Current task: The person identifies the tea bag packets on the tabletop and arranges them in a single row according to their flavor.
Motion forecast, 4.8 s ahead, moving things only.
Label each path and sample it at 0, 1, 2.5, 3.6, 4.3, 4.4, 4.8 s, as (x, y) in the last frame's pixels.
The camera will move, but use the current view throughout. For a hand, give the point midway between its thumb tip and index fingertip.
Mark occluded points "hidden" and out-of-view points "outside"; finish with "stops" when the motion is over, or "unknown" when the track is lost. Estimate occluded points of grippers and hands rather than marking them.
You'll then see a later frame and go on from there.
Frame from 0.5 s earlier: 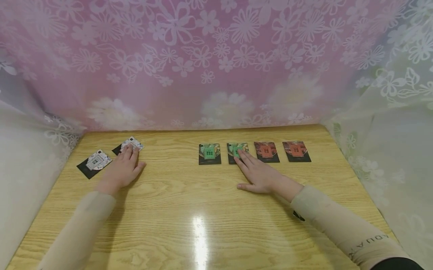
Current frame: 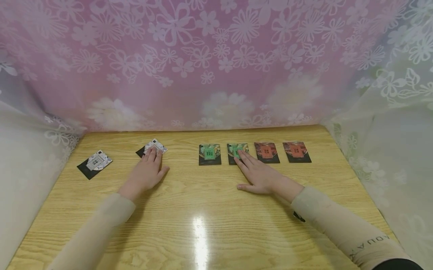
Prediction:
white and black tea bag packet: (151, 150) (162, 153) (175, 157) hidden (178, 155) stops
left hand: (169, 158) (174, 161) (189, 166) unknown

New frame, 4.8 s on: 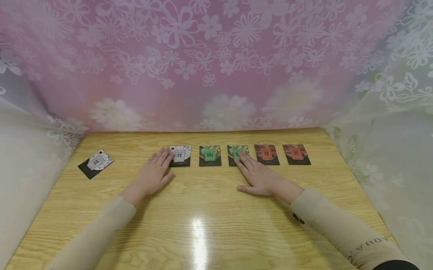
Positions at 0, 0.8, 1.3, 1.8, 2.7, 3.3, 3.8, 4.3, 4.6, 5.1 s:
white and black tea bag packet: (95, 164) (95, 164) (95, 163) (96, 164) (110, 162) (133, 159) (134, 160) (136, 160) (136, 160) (140, 158)
left hand: (179, 162) (135, 160) (114, 161) (110, 165) (126, 162) (148, 159) (145, 157) (144, 167) (147, 168) (155, 166)

